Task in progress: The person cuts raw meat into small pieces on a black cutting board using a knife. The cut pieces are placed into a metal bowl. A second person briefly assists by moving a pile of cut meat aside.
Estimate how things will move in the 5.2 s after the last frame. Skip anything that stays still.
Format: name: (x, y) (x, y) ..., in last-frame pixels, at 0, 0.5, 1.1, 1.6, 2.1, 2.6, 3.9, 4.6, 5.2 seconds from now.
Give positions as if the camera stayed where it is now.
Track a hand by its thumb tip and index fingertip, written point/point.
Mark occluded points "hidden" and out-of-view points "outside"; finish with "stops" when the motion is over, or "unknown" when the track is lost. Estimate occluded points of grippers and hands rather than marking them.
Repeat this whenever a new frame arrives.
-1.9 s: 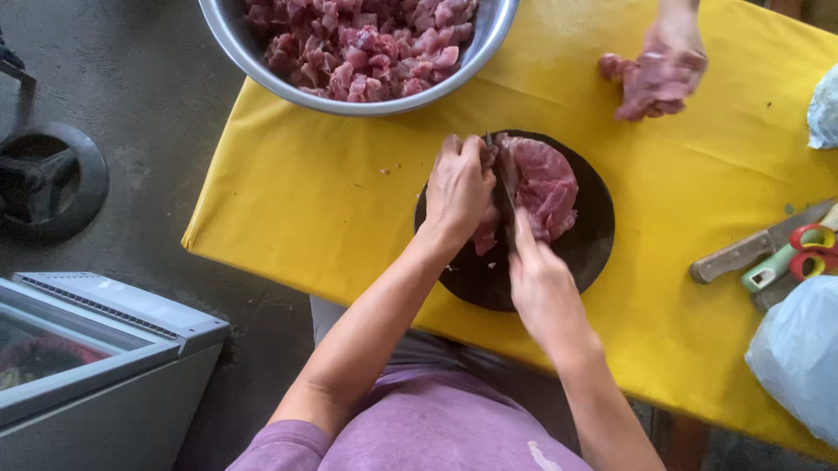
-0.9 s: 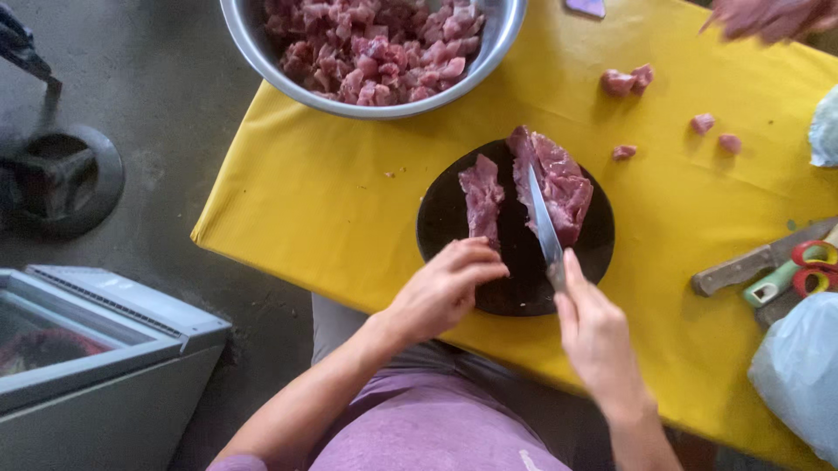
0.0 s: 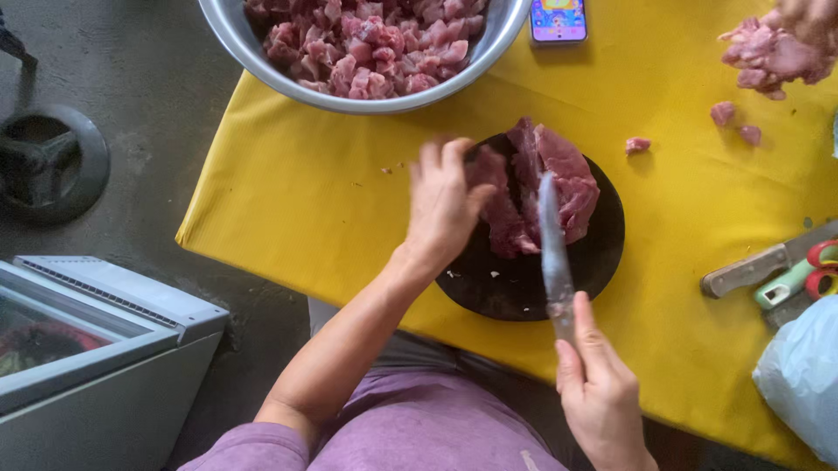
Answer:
kitchen knife with wooden handle: (558, 275) (538, 269) (548, 297) (505, 249) (489, 195) (526, 316) (527, 229) (517, 238) (507, 241)
thick slice of raw meat: (498, 203) (497, 199) (490, 178) (482, 229) (488, 221) (452, 223) (506, 194) (493, 193) (478, 198)
left hand: (486, 188)/(464, 145) (509, 246)/(502, 210) (481, 203)/(486, 192) (474, 236)/(468, 211) (478, 200)/(481, 181) (430, 193)/(437, 175) (499, 217)/(500, 211) (484, 208)/(483, 203) (473, 220)/(470, 211)
right hand: (561, 344)/(584, 293) (556, 336)/(558, 285) (566, 363)/(565, 305) (520, 312)/(524, 261) (500, 253)/(501, 206) (553, 377)/(552, 326) (538, 292)/(541, 244) (533, 298)/(533, 249) (528, 308)/(526, 257)

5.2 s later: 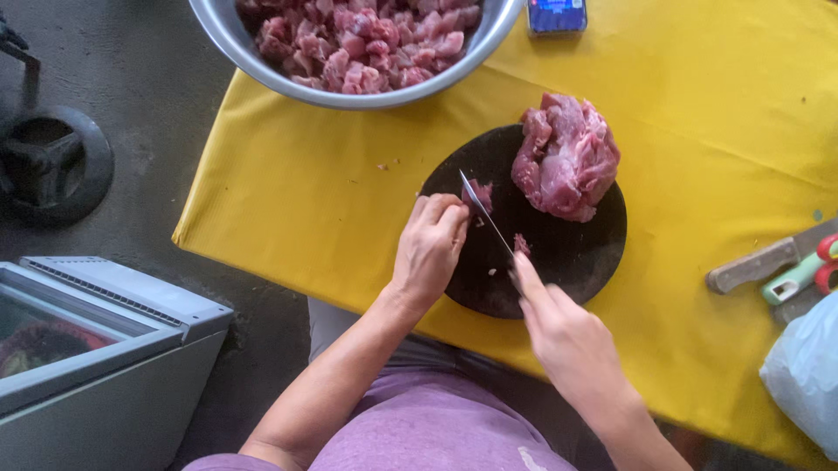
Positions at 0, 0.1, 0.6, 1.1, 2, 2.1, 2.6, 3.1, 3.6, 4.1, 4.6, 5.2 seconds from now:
kitchen knife with wooden handle: (501, 241) (491, 219) (509, 274) (498, 280) (495, 290) (498, 301) (488, 270) (523, 277) (485, 238) (587, 294) (629, 289) (587, 276)
thick slice of raw meat: (473, 198) (472, 193) (452, 209) (451, 213) (439, 217) (430, 201) (432, 224) (465, 208) (477, 207) hidden hidden hidden
handful of diced raw meat: hidden hidden (489, 235) (489, 235) (489, 235) (489, 235) (489, 229) (518, 219) (523, 217) (515, 221) (424, 31) hidden
left hand: (467, 220)/(464, 211) (468, 224)/(468, 216) (453, 229)/(442, 204) (449, 212)/(450, 204) (424, 200)/(424, 201) (429, 195)/(427, 194) (430, 232)/(427, 229) (456, 232)/(457, 200) (459, 223)/(461, 216) (541, 239)/(502, 188) (446, 73)/(447, 82) (500, 166)/(511, 157)
right hand: (523, 309)/(520, 257) (508, 278)/(507, 232) (537, 343)/(534, 289) (525, 347)/(521, 293) (521, 356)/(514, 298) (526, 370)/(520, 311) (506, 333)/(510, 278) (540, 347)/(548, 294) (498, 294)/(502, 245) (592, 377)/(612, 320) (620, 365)/(654, 311) (576, 335)/(606, 275)

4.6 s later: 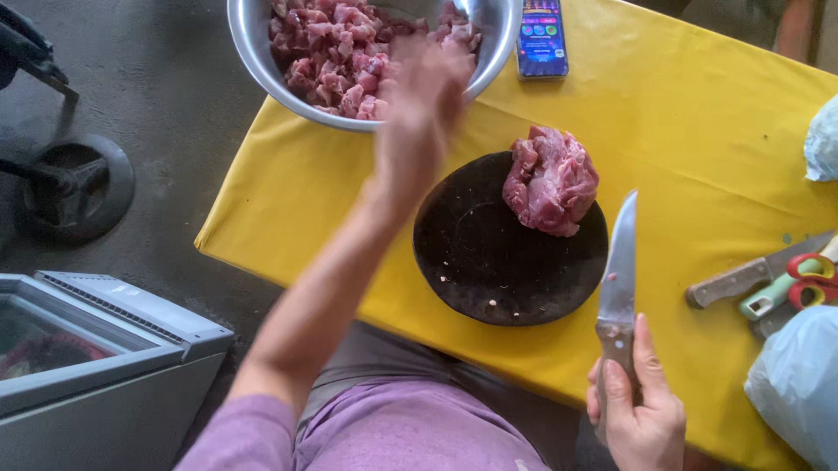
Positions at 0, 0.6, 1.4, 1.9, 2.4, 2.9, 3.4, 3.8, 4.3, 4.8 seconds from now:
kitchen knife with wooden handle: (617, 298) (577, 284) (554, 270) (519, 259) (518, 306) (522, 282) (498, 252) (503, 267) (477, 235) (522, 265)
thin strip of raw meat: hidden hidden (486, 236) (474, 215) (490, 182) (469, 241) (471, 222) (459, 217) (461, 224) (462, 227)
left hand: (448, 95)/(449, 103) (497, 182)/(507, 174) (463, 260)/(453, 241) (485, 239)/(489, 233) (487, 196)/(493, 165) (456, 257)/(449, 228) (470, 229)/(470, 225) (458, 228)/(452, 212) (457, 221)/(454, 214) (469, 242)/(465, 210)
right hand: (609, 371)/(640, 319) (567, 340)/(595, 284) (556, 314)/(567, 267) (530, 322)/(530, 272) (533, 357)/(531, 307) (530, 344)/(540, 291) (510, 313)/(510, 267) (517, 329)/(519, 275) (486, 294)/(488, 243) (535, 329)/(537, 272)

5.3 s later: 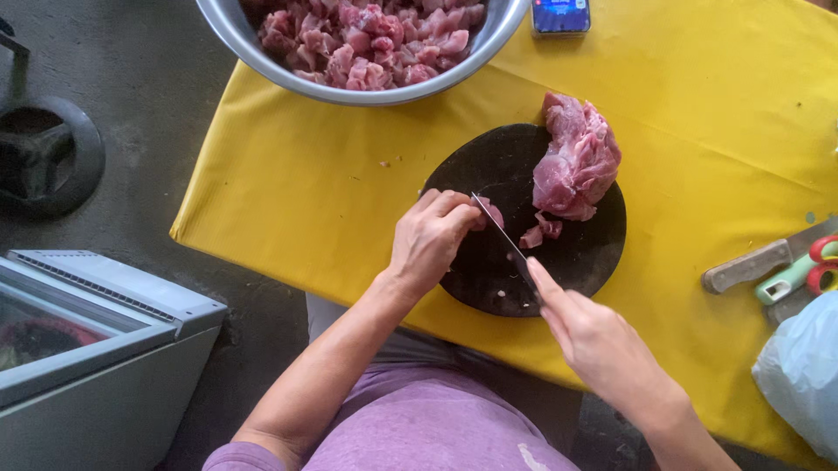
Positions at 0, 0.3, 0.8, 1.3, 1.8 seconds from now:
kitchen knife with wooden handle: (519, 256) (495, 219) (520, 272) (494, 271) (465, 255)
thin strip of raw meat: (478, 213) (476, 203) (441, 215) stops
left hand: (475, 224)/(476, 222) (466, 218)/(470, 217) (443, 236)/(430, 186) (426, 207)/(424, 202) (434, 223)/(429, 220)
right hand: (542, 315)/(532, 258) (524, 281)/(511, 230) (539, 338)/(538, 279) (520, 339)/(510, 281) (481, 309)/(476, 259)

